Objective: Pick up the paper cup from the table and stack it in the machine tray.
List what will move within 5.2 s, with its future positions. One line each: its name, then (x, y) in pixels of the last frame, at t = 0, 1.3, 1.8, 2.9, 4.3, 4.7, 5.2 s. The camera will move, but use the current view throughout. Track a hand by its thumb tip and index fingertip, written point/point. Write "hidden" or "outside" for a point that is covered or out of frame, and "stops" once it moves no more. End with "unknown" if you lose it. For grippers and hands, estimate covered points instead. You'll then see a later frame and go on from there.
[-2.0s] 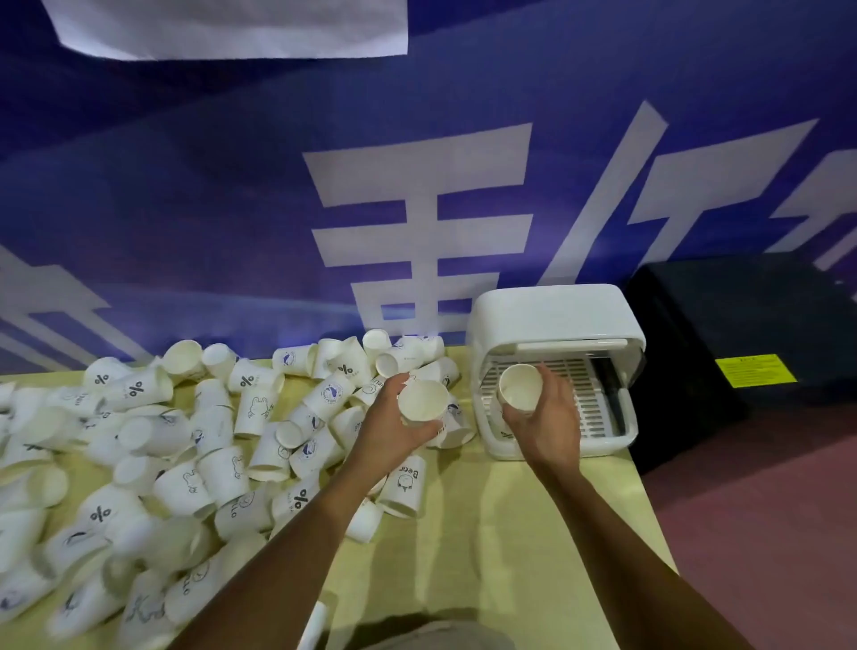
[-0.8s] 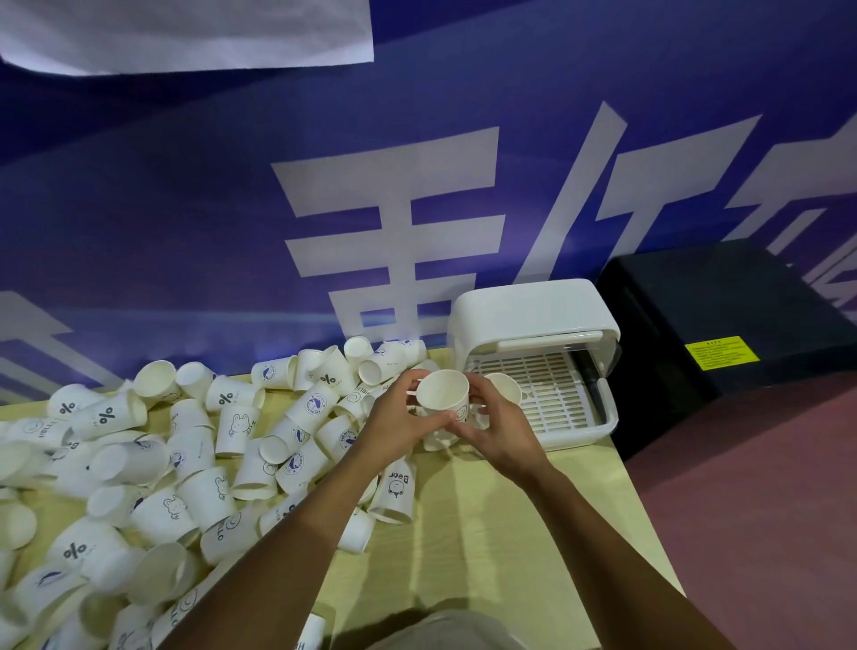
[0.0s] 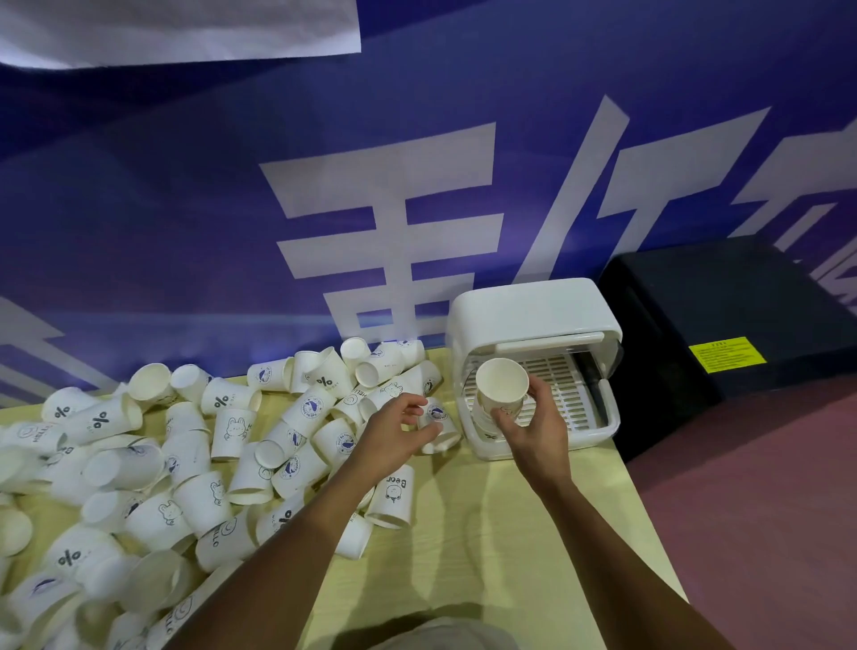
white paper cup: hidden (268, 577) (263, 573) (316, 561) (505, 390) (495, 394) hidden
white HELLO paper cup: (306, 638) (306, 638) (306, 638) (312, 610) (421, 409) (434, 400) (461, 397)
left hand: (442, 425)/(429, 406) (274, 596)/(256, 577) (251, 645)/(233, 629) (316, 647)/(284, 602) (426, 426)/(407, 374) (429, 424)/(404, 396) (464, 439)/(440, 402)
right hand: (494, 410)/(516, 375) (297, 584)/(294, 545) (270, 608)/(273, 535) (321, 589)/(329, 524) (494, 414)/(526, 371) (486, 409)/(516, 383) (461, 398)/(480, 374)

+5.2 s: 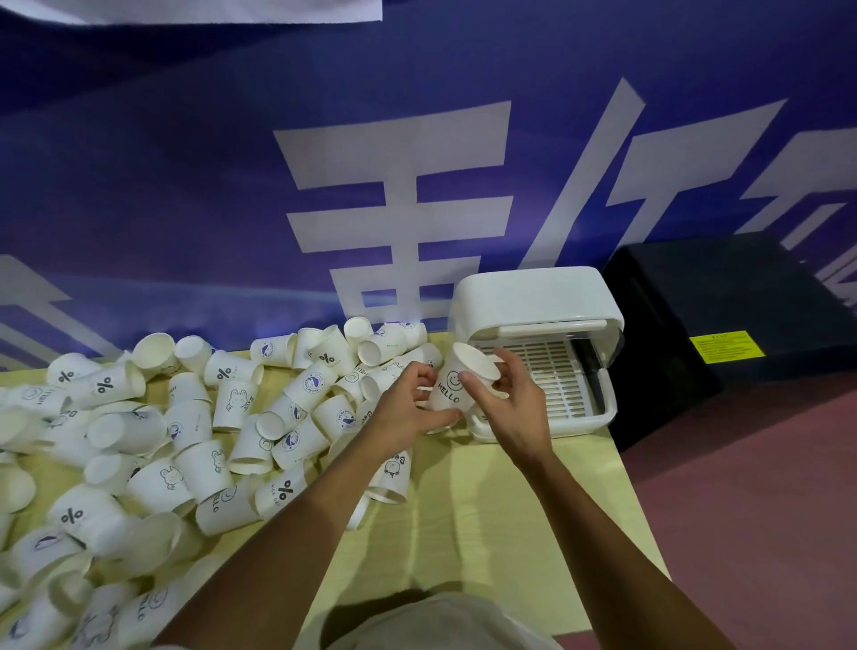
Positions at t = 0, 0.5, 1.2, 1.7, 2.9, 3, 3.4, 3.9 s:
white HELLO paper cup: (462, 377) (505, 371) (495, 376) (503, 374) stops
white paper cup: (208, 583) (208, 583) (208, 583) (208, 583) (220, 574) (226, 558) (286, 472) (452, 381)
white printed paper cup: (151, 610) (151, 610) (151, 610) (151, 610) (184, 599) (189, 597) (257, 532) (409, 437)
left hand: (464, 415)/(442, 379) (444, 413)/(432, 391) (424, 418)/(412, 401) (330, 480)/(315, 466) (193, 623)/(186, 565) (205, 620)/(187, 570) (274, 552)/(248, 515) (426, 456)/(398, 412)
right hand: (463, 374)/(483, 353) (491, 384)/(525, 351) (481, 392)/(516, 361) (367, 469)/(370, 430) (219, 605)/(223, 546) (222, 591)/(230, 532) (274, 503)/(294, 452) (434, 403)/(468, 364)

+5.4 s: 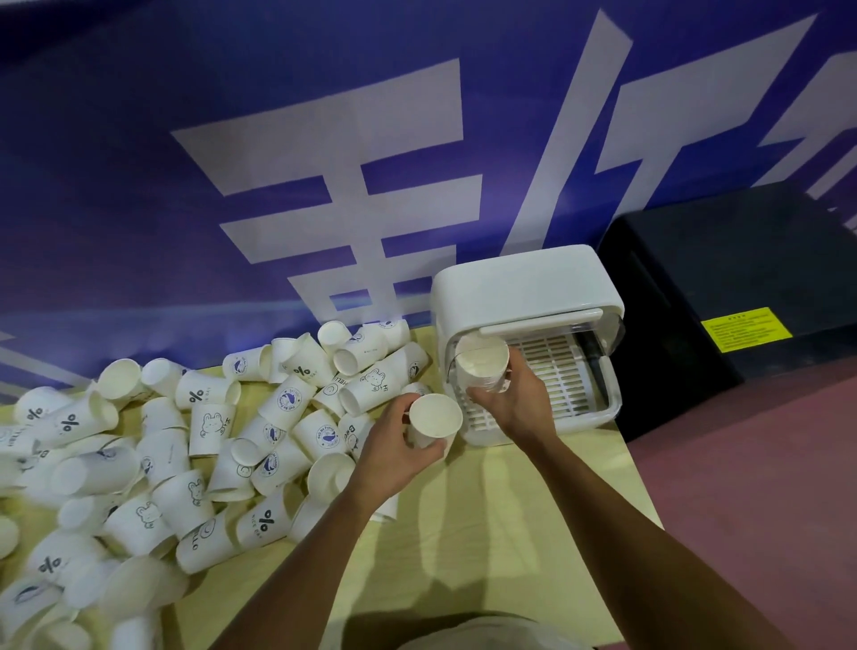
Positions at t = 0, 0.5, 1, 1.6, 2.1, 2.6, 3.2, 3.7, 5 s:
white paper cup: (481, 359) (473, 344) hidden hidden hidden hidden hidden hidden hidden
white printed paper cup: (434, 420) (445, 398) (447, 392) (499, 380) (478, 389) (479, 395) (479, 395) (479, 395) hidden
stack of white paper cups: (478, 378) (471, 357) stops
white paper cup: (331, 477) (331, 477) (331, 477) (331, 477) (331, 477) (338, 472) (343, 474) (333, 470) (404, 410)
white Deer paper cup: (379, 486) (379, 486) (379, 486) (379, 486) (379, 486) (379, 486) (384, 500) (405, 492) (476, 398)
left hand: (447, 442)/(427, 398) (459, 423)/(436, 379) (461, 412)/(433, 373) (448, 426)/(437, 394) (406, 444)/(403, 419) (350, 486)/(335, 449) (353, 497)/(324, 446) (348, 490)/(313, 447) (414, 432)/(386, 389)
right hand: (465, 392)/(493, 354) (459, 357)/(479, 353) (466, 419)/(465, 364) (488, 405)/(512, 355) (475, 417)/(496, 369) (419, 460)/(408, 422) (395, 506)/(389, 473) (406, 520)/(423, 490) (464, 421)/(474, 388)

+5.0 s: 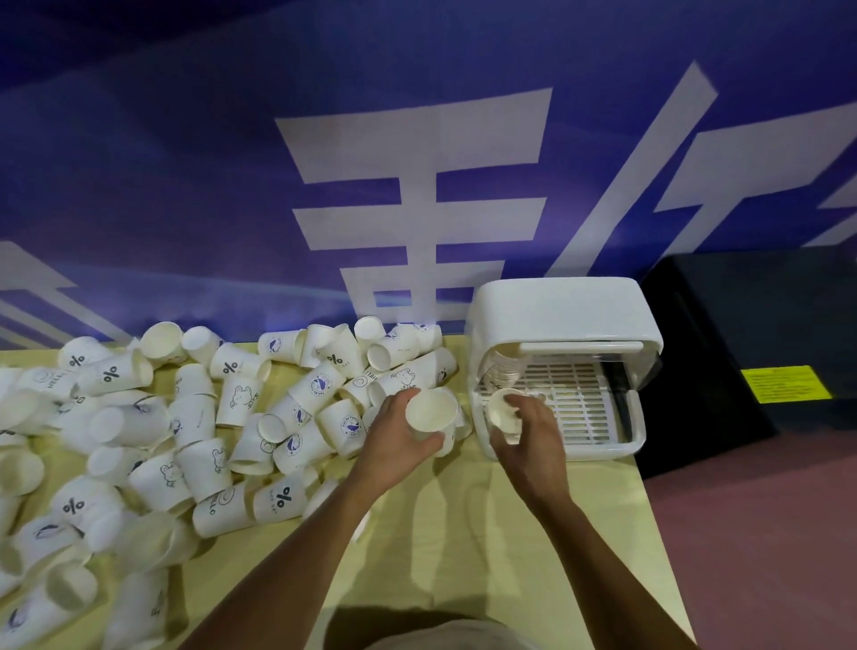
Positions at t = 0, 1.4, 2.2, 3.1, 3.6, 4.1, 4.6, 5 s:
white paper cup: (433, 411) (515, 404) (515, 404) (515, 404) (515, 404) (515, 404) (515, 404) hidden
white paper cup: hidden outside outside outside outside outside (175, 426) (331, 425)
white paper cup with blue logo: outside outside outside outside outside (8, 445) (270, 434) (496, 416)
left hand: (441, 435)/(418, 388) (404, 438)/(398, 412) outside outside outside outside (172, 456)/(150, 405) (332, 458)/(313, 400)
right hand: (491, 432)/(505, 401) (457, 427)/(470, 389) outside/(2, 525) outside outside outside/(18, 404) (233, 456)/(271, 412) (473, 440)/(508, 399)

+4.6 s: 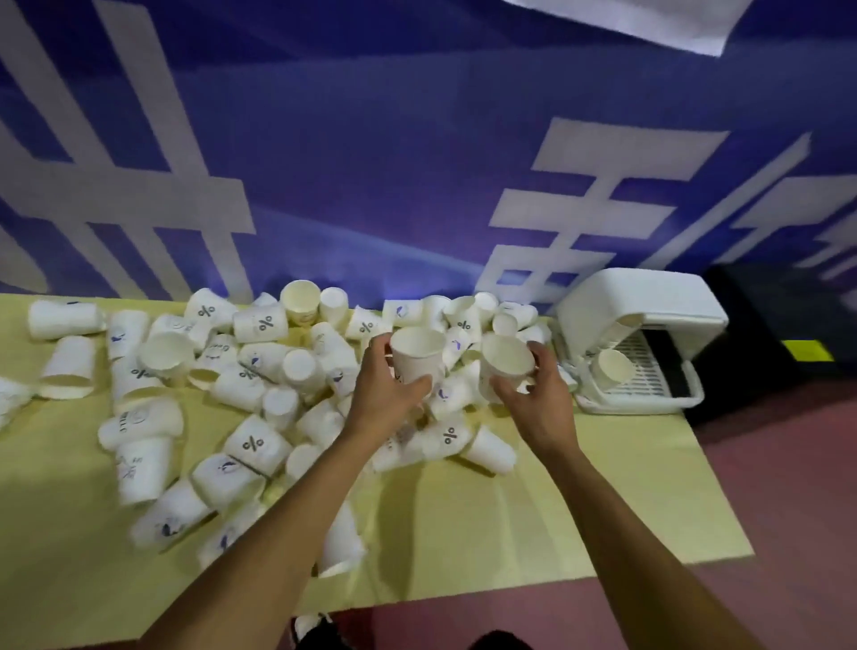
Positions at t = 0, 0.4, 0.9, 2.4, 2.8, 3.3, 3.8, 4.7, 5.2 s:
white paper cup: (416, 357) (532, 364) (574, 376) (631, 358) (619, 364) (618, 367) (618, 367) hidden hidden
white paper cup with blue logo: (505, 365) (644, 363) (621, 360) hidden hidden hidden hidden hidden hidden
white Deer paper cup: hidden hidden hidden hidden (507, 393) (507, 393) (502, 390) (632, 362) (615, 363)
white paper cup: (489, 452) (489, 452) (489, 452) (489, 452) (489, 452) (489, 452) (497, 453) (552, 375) (557, 368)
left hand: (429, 378)/(400, 337) (546, 386)/(520, 343) (588, 398)/(567, 367) (577, 384)/(561, 361) (554, 386)/(541, 362) (505, 427)/(500, 402) (498, 461)/(501, 425) (564, 390)/(544, 357) (574, 378)/(546, 353)
right hand: (494, 376)/(522, 343) (640, 376)/(664, 347) (623, 374)/(639, 348) (628, 370)/(641, 345) (613, 375)/(628, 354) (559, 394)/(568, 372) (513, 400)/(531, 389) (639, 365)/(668, 344) (622, 368)/(649, 345)

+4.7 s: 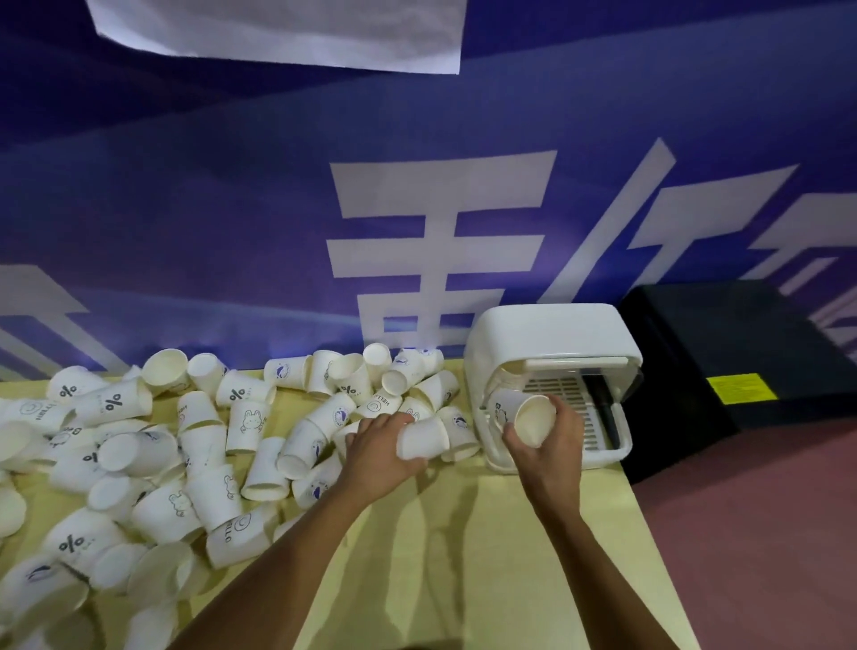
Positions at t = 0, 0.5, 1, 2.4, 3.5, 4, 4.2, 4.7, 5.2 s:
white paper cup: (422, 440) (424, 431) (430, 433) (520, 411) (512, 419) stops
white paper cup with percent sign: (305, 518) (305, 518) (305, 518) (305, 518) (305, 518) (302, 601) (305, 603) (322, 575) (382, 495)
white paper cup: hidden hidden hidden hidden (326, 507) (326, 507) (324, 507) (345, 501) (426, 432)
left hand: (427, 459)/(413, 419) (434, 446)/(412, 415) (442, 438)/(420, 418) (428, 439)/(434, 441) (337, 544)/(337, 531) (291, 610)/(300, 558) (294, 631)/(312, 562) (320, 600)/(322, 550) (384, 516)/(374, 480)
right hand: (505, 427)/(544, 397) (502, 427)/(539, 395) (499, 431)/(525, 394) (502, 427)/(536, 394) (400, 512)/(403, 474) (345, 534)/(341, 474) (342, 519)/(339, 474) (353, 525)/(369, 483) (424, 447)/(450, 408)

